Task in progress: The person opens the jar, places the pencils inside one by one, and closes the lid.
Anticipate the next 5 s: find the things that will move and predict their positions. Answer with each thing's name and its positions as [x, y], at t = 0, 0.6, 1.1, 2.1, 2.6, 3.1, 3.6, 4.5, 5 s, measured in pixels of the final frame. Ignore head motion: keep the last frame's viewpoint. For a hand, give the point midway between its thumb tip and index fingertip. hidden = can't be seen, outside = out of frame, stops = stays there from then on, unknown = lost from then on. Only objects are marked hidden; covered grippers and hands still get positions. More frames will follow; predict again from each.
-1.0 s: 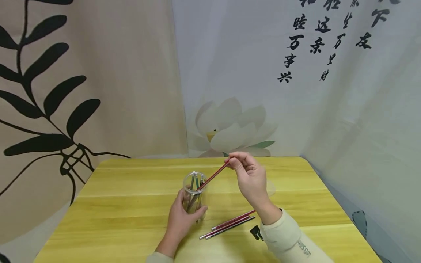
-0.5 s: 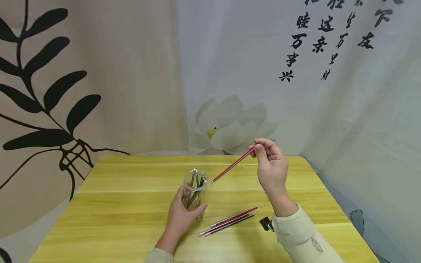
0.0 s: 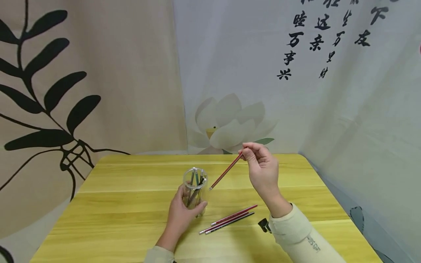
red pencil: [227, 170] [203, 178] [201, 176] [214, 145] [189, 189] [189, 189] [189, 189] hidden hidden
yellow pencil: hidden hidden hidden hidden hidden hidden [198, 189] [198, 185] [223, 190]
right hand: [240, 147] [212, 154] [210, 156] [200, 156] [195, 162] [196, 181] [197, 188] [201, 173] [238, 188]

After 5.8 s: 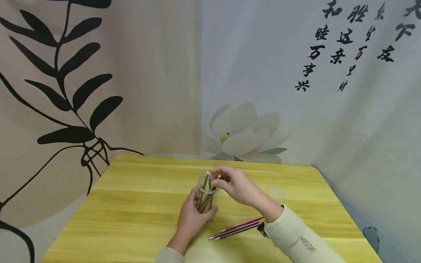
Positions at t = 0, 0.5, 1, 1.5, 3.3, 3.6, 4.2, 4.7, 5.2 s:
black pencil: hidden [210, 197] [210, 197] [228, 179] hidden hidden hidden hidden hidden
red pencil: [243, 224] [243, 224] [243, 224] [243, 224] [243, 224] [245, 225] [258, 171] [221, 185] hidden
right hand: [209, 179] [207, 196] [207, 194] [236, 172] [230, 197] [242, 224] [248, 179] [219, 167] [238, 229]

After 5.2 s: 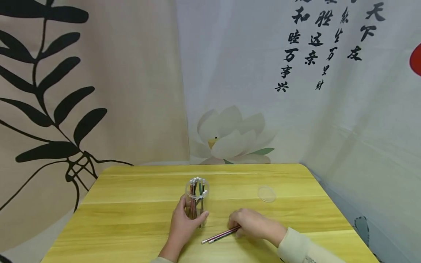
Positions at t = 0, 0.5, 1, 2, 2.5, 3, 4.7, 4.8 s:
clear round lid: [266, 194] [266, 194] [266, 194] [266, 194] [266, 194] hidden hidden [258, 192]
red pencil: [226, 232] [227, 232] [236, 150] hidden hidden hidden hidden hidden
dark blue pencil: [231, 233] [231, 233] [231, 233] [231, 233] [231, 233] [231, 193] hidden hidden
right hand: [229, 232] [231, 230] [225, 161] [208, 175] [221, 234] [223, 195] unknown

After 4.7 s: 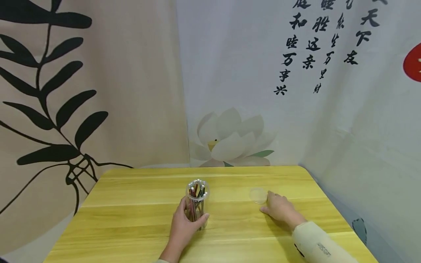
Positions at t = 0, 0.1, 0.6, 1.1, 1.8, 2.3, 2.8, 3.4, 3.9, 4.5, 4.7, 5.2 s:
clear plastic jar: [197, 203] [197, 204] [197, 204] [195, 205] [196, 201] [220, 201] [227, 195] [224, 193] stops
clear round lid: hidden [258, 194] [215, 195] [197, 188] [202, 188] [225, 184] [233, 179] [228, 175] [228, 177] stops
left hand: [196, 203] [196, 203] [195, 203] [197, 203] [201, 204] [221, 198] [228, 194] [225, 193] [224, 195] stops

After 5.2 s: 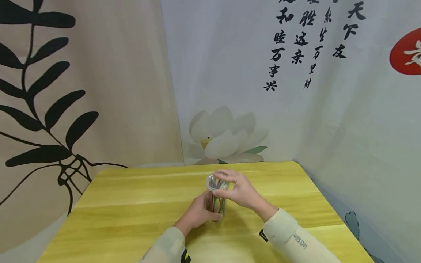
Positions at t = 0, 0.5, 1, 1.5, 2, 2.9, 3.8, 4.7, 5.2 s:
right hand: [209, 183] [211, 178] [213, 181] [212, 181] [215, 175] [213, 178] [210, 181] stops

